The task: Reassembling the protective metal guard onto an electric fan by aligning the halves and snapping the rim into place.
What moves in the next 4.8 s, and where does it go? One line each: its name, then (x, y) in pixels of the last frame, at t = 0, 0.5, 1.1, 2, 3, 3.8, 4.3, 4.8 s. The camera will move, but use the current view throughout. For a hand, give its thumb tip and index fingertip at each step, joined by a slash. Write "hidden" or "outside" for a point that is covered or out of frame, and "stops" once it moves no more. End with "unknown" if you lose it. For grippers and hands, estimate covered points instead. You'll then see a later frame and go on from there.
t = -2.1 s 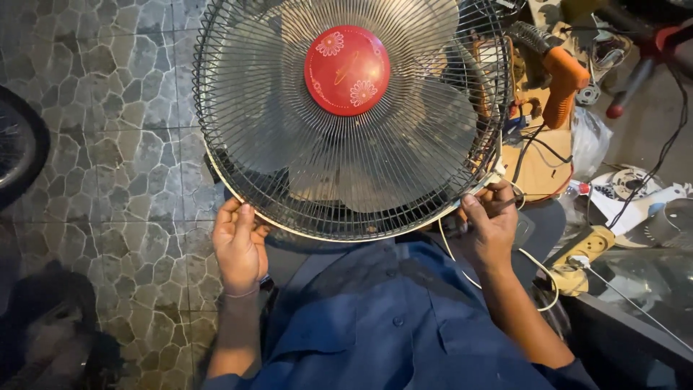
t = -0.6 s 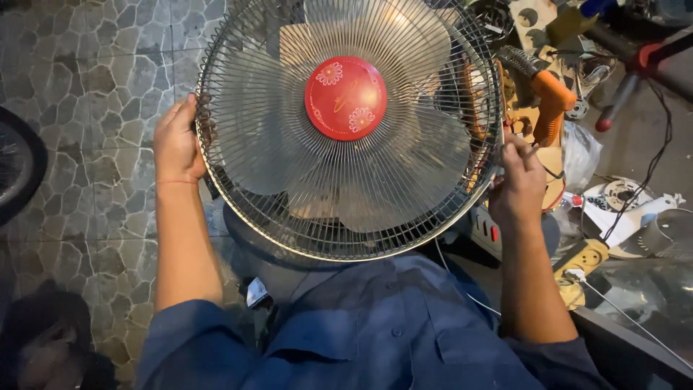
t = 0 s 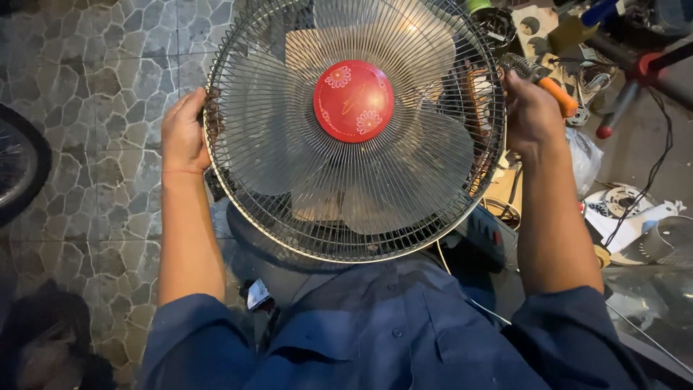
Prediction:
electric fan with wire guard and red hub: (353, 102) (352, 101) (350, 108) (355, 111) (352, 120) (354, 128) stops
left hand: (199, 94)/(207, 92) (200, 89)/(209, 87) (221, 36)/(231, 45) (232, 22)/(233, 29) outside/(259, 5) outside outside outside
right hand: (513, 75)/(498, 80) (505, 59)/(498, 66) (476, 18)/(466, 31) outside/(458, 5) outside outside outside outside

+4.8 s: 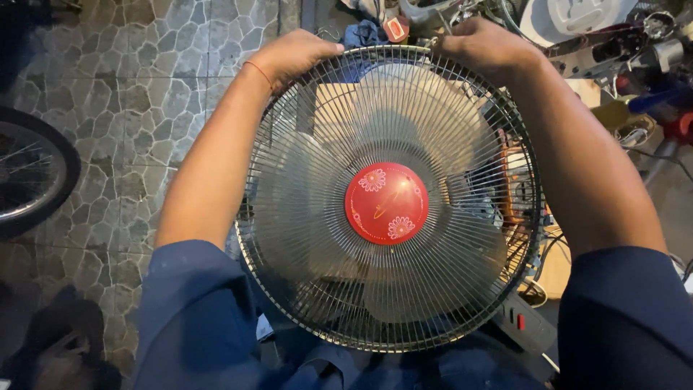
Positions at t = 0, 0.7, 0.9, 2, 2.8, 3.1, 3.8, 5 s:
electric fan with wire guard and red hub: (387, 204) (386, 200) (386, 202) (403, 206) (398, 216) (395, 212) (396, 221) (383, 196)
clear-handled screwdriver: hidden hidden hidden hidden (580, 316) (576, 319) (578, 317) (557, 315)
left hand: (336, 50)/(339, 58) (339, 50)/(338, 71) (340, 51)/(339, 68) (238, 232)/(259, 249) (262, 274)/(279, 270) (253, 280)/(283, 258) (255, 295)/(284, 271) (234, 274)/(257, 254)
right hand: (438, 47)/(442, 58) (440, 52)/(443, 64) (441, 53)/(439, 59) (576, 227)/(570, 209) (545, 289)/(554, 274) (540, 292)/(554, 274) (542, 296)/(554, 279) (526, 304)/(529, 295)

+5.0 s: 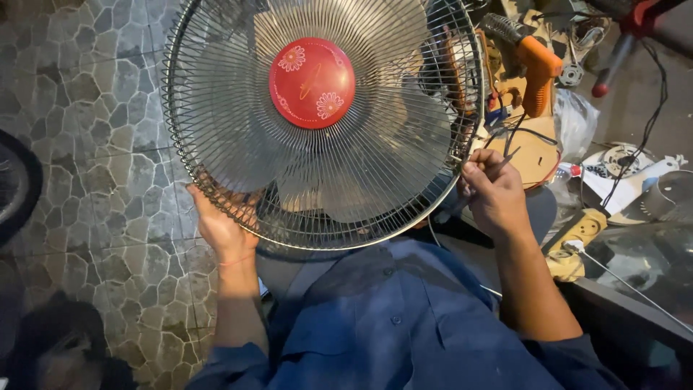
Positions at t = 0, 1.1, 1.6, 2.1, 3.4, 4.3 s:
clear-handled screwdriver: (496, 168) hidden hidden hidden (482, 188) (476, 198)
left hand: (189, 190)/(210, 172) (151, 133)/(192, 116) (133, 115)/(204, 108) (181, 76)/(200, 73) (495, 112)/(495, 104) (491, 111)/(503, 109)
right hand: (466, 165)/(470, 158) (489, 75)/(477, 90) (497, 48)/(475, 85) (464, 31)/(450, 42) (489, 179)/(477, 161) (485, 174)/(485, 170)

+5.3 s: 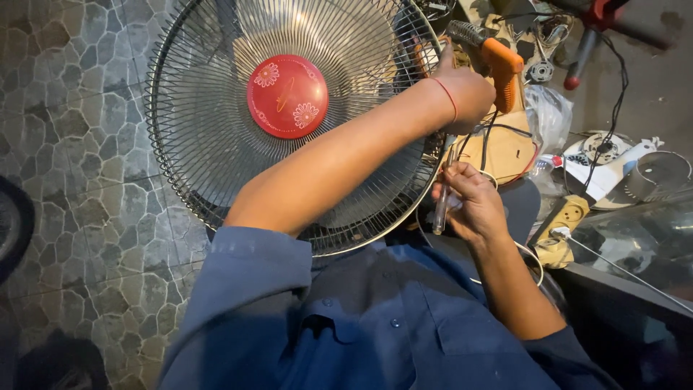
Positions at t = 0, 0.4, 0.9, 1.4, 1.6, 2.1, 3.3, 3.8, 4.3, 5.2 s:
clear-handled screwdriver: (443, 197) (445, 199) (462, 179) (480, 157) (482, 160) (481, 163) (447, 188) (444, 188) (439, 197) (440, 200)
left hand: (459, 112)/(468, 109) (464, 113)/(471, 109) (366, 159)/(355, 102) (366, 254)/(336, 177) (367, 255)/(336, 180) (366, 254)/(332, 182) (456, 115)/(457, 113) (458, 115)/(457, 114) stops
right hand: (450, 173)/(449, 171) (453, 169)/(452, 168) (454, 150)/(461, 125) (453, 147)/(456, 134) (454, 150)/(458, 138) (453, 154)/(455, 141) (453, 177)/(440, 164) (450, 172)/(439, 162) (451, 172)/(445, 170) (448, 172)/(446, 169)

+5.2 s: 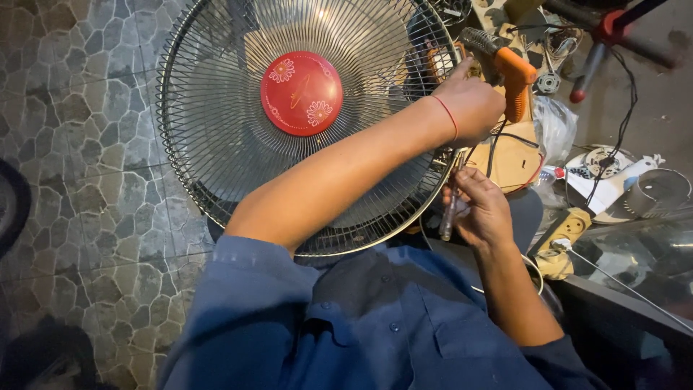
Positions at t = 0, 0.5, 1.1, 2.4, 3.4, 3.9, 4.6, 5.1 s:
electric fan with wire guard and red hub: (301, 94) (304, 94) (303, 98) (311, 105) (304, 104) (308, 97) (310, 97) (311, 102)
left hand: (479, 119)/(478, 119) (481, 119)/(477, 122) (477, 121)/(489, 110) (346, 262)/(271, 204) (332, 269)/(260, 211) (195, 215)/(199, 203) (198, 207)/(198, 196) (194, 203)/(194, 194)
right hand: (461, 177)/(459, 174) (467, 172)/(465, 170) (463, 178)/(466, 175) (469, 148)/(467, 154) (470, 144)/(468, 150) (479, 75)/(474, 94) (458, 43)/(454, 46) (465, 67)/(458, 70)

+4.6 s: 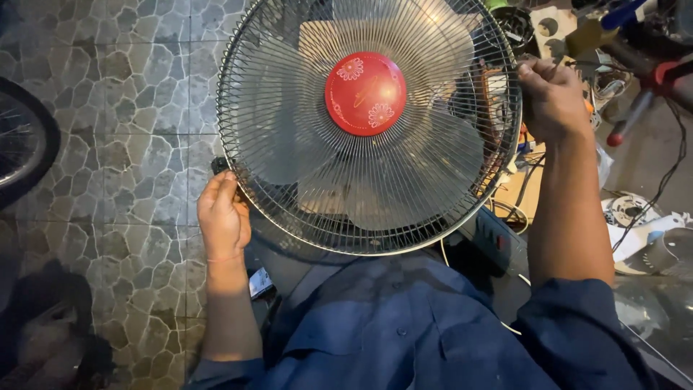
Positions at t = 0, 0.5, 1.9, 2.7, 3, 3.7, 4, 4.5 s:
electric fan with wire guard and red hub: (365, 94) (365, 100) (360, 99) (366, 113) (366, 104) stops
clear-handled screwdriver: hidden hidden (514, 203) (506, 237) (507, 238) (499, 238) (493, 242) (491, 246)
left hand: (231, 181)/(233, 170) (228, 177)/(229, 168) (227, 185)/(226, 170) (260, 230)/(249, 200) (259, 228)/(250, 203) (274, 231)/(254, 209) (271, 232)/(252, 209) (319, 265)/(304, 242)
right hand: (523, 68)/(517, 71) (525, 94)/(517, 96) (512, 167)/(510, 154) (502, 200)/(501, 185) (499, 199)/(503, 187) (496, 200)/(506, 185) (485, 206)/(501, 187) (490, 215)/(501, 189)

